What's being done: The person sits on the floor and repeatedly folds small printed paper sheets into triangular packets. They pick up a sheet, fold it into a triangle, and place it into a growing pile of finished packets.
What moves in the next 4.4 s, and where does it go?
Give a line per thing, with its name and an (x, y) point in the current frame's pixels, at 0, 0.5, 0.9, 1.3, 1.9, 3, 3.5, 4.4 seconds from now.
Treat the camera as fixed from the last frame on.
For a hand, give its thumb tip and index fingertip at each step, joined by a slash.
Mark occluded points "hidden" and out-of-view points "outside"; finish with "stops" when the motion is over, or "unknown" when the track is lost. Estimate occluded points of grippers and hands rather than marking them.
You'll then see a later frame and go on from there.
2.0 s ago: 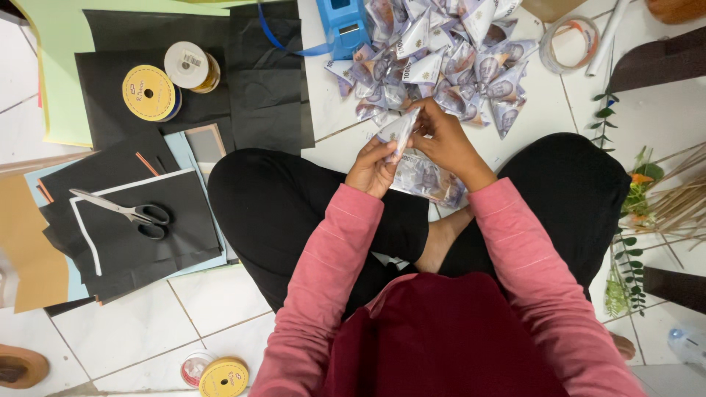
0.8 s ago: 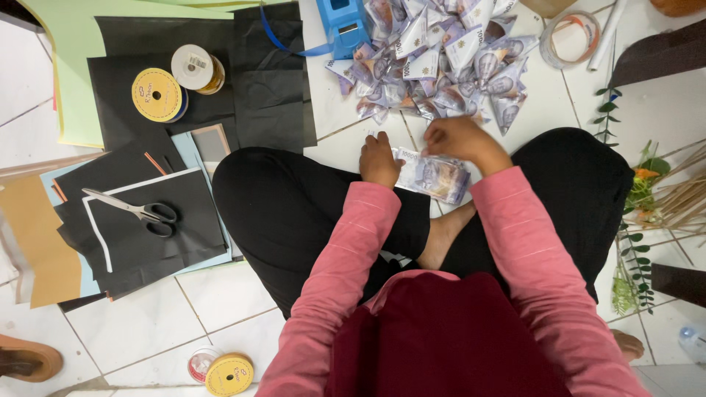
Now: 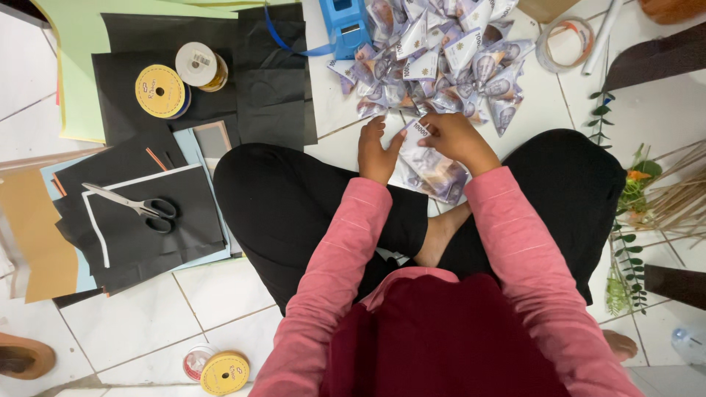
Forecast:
purple 10000 banknote: (430, 160) (405, 132) (402, 158) (413, 165) (424, 171) (426, 174) (413, 165) (417, 161)
left hand: (403, 131)/(383, 118) (394, 133)/(381, 125) (389, 156)/(366, 153) (402, 187)/(398, 155) (425, 186)/(418, 161) (424, 187)/(418, 174) (412, 176)/(404, 165) (411, 171)/(410, 159)
right hand: (422, 142)/(420, 127) (432, 151)/(437, 135) (448, 152)/(426, 170) (436, 183)/(428, 156) (437, 173)/(433, 156) (438, 163)/(440, 149) (425, 169)/(435, 146) (427, 164)/(439, 140)

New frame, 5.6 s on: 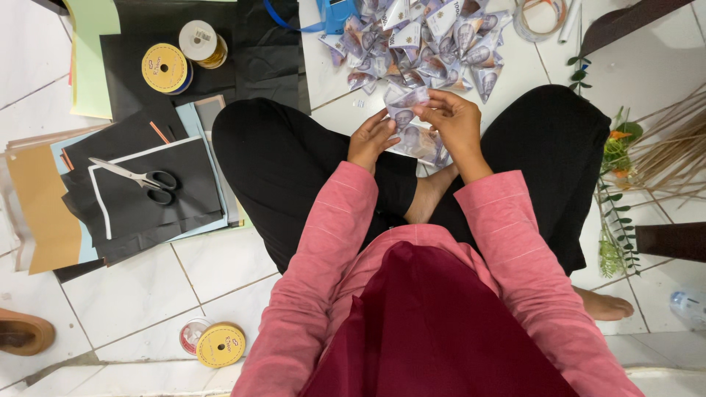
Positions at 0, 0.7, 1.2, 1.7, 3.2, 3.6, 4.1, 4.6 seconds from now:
purple 10000 banknote: (405, 108) (382, 111) (371, 111) (387, 114) (339, 69) (336, 53) stops
left hand: (396, 121)/(390, 110) (363, 106)/(380, 112) (366, 110)/(364, 111) (384, 116)/(380, 109) (343, 76)/(332, 67) (339, 60)/(331, 57) stops
right hand: (414, 109)/(426, 91) (388, 122)/(387, 123) (378, 136)/(387, 128) (401, 112)/(406, 107) (365, 22)/(366, 18) outside (338, 11)/(343, 13) (359, 12)/(355, 17)

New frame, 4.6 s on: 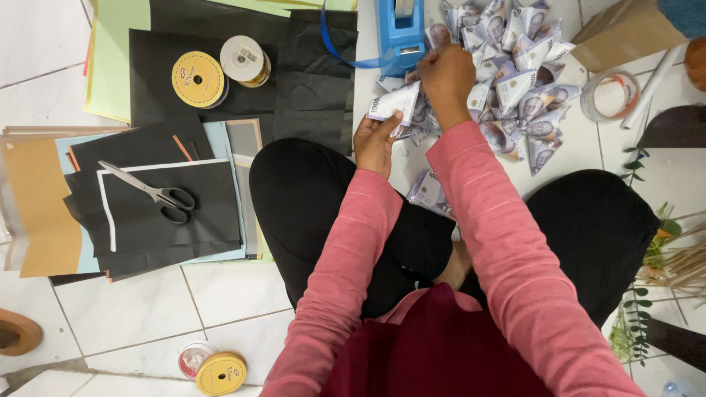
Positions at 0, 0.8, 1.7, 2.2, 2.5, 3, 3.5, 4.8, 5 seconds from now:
purple 10000 banknote: (396, 105) (431, 129) (435, 129) (435, 132) (434, 132) (442, 142) (460, 128) (492, 71) (492, 71)
purple 10000 banknote: hidden (472, 203) (472, 203) (472, 203) (472, 203) (472, 203) (472, 203) (473, 180) (476, 179)
left hand: (400, 114)/(387, 104) (435, 139)/(425, 123) (439, 141)/(430, 124) (430, 143)/(428, 131) (424, 140)/(425, 128) (444, 150)/(435, 132) (442, 147)/(431, 121) (434, 161)/(430, 153) (441, 153)/(437, 141)
right hand: (428, 61)/(422, 64) (453, 146)/(466, 121) (446, 141)/(472, 123) (449, 142)/(471, 113) (450, 137)/(469, 107) (484, 120)/(461, 117) (492, 132)/(492, 123) (488, 182)/(495, 158) (496, 179)/(500, 165)

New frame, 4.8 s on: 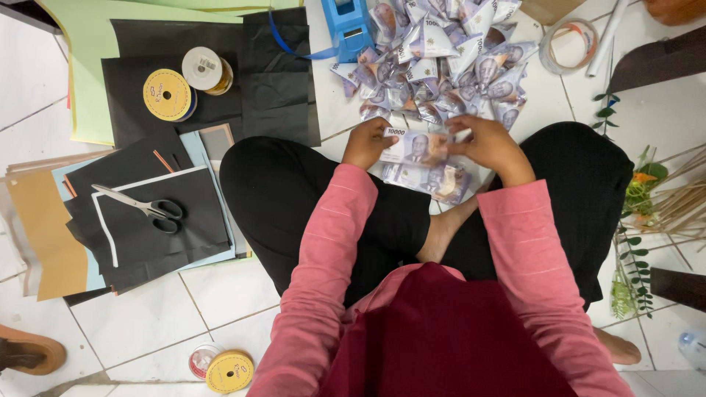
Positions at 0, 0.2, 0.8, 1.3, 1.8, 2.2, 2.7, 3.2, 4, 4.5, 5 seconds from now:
purple 10000 banknote: (417, 146) (415, 143) (420, 157) (431, 121) (414, 115) (422, 112) (428, 123) (428, 125) (428, 126) (437, 126) (435, 123)
left hand: (395, 138)/(391, 131) (396, 128)/(393, 117) (397, 146)/(387, 141) (400, 123)/(400, 124) (390, 116)/(380, 109) (405, 139)/(399, 101) (427, 146)/(415, 112) (431, 151)/(421, 123) (434, 150)/(425, 123) (432, 156)/(430, 136) (431, 151)/(428, 136)
right hand: (444, 148)/(450, 125) (451, 145)/(454, 130) (453, 151)/(451, 151) (465, 118)/(469, 114) (453, 108)/(457, 121) (440, 118)/(447, 99) (431, 120)/(433, 100) (434, 122)/(440, 104) (434, 127)/(439, 116) (442, 119)/(445, 110) (451, 101)/(449, 99)

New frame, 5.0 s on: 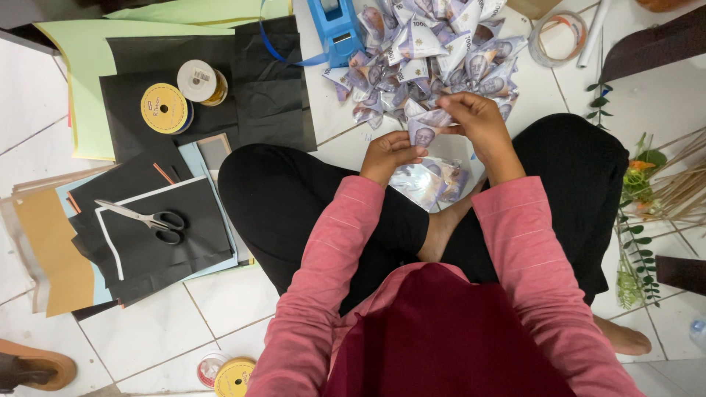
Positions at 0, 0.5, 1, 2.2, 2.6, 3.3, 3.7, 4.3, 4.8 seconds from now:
purple 10000 banknote: (424, 124) (410, 115) (412, 115) (422, 119) (419, 118) (435, 127) (430, 122) (419, 109) (384, 118)
left hand: (425, 151)/(421, 136) (414, 140)/(407, 126) (411, 135)/(409, 126) (421, 141)/(420, 133) (418, 140)/(416, 130) (430, 152)/(427, 139) (423, 146)/(421, 134) (404, 127)/(407, 117) (378, 123)/(380, 125)
right hand: (441, 101)/(439, 99) (423, 121)/(427, 103) (424, 120)/(429, 100) (443, 100)/(442, 97) (440, 101)/(439, 95) (429, 124)/(437, 95) (441, 123)/(446, 93) (433, 102)/(439, 100) (383, 142)/(385, 140)

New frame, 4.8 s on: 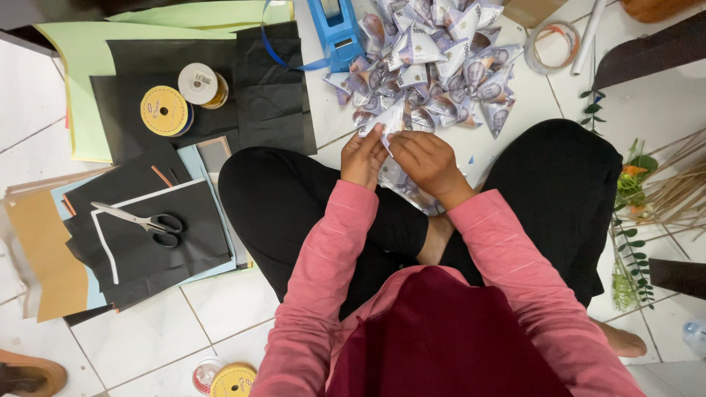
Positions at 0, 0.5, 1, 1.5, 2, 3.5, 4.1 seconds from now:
purple 10000 banknote: (387, 121) (389, 125) (390, 127) (386, 125) (343, 119) (347, 111) (382, 124)
left hand: (380, 127)/(382, 129) (387, 127)/(384, 122) (390, 129)/(388, 123) (397, 134)/(387, 126) (352, 123)/(342, 120) (357, 116)/(346, 112) (392, 132)/(382, 123)
right hand: (387, 145)/(389, 143) (406, 124)/(415, 114) (404, 123)/(407, 115) (402, 124)/(406, 115) (349, 56)/(353, 41) (372, 55)/(372, 57) (397, 130)/(403, 95)

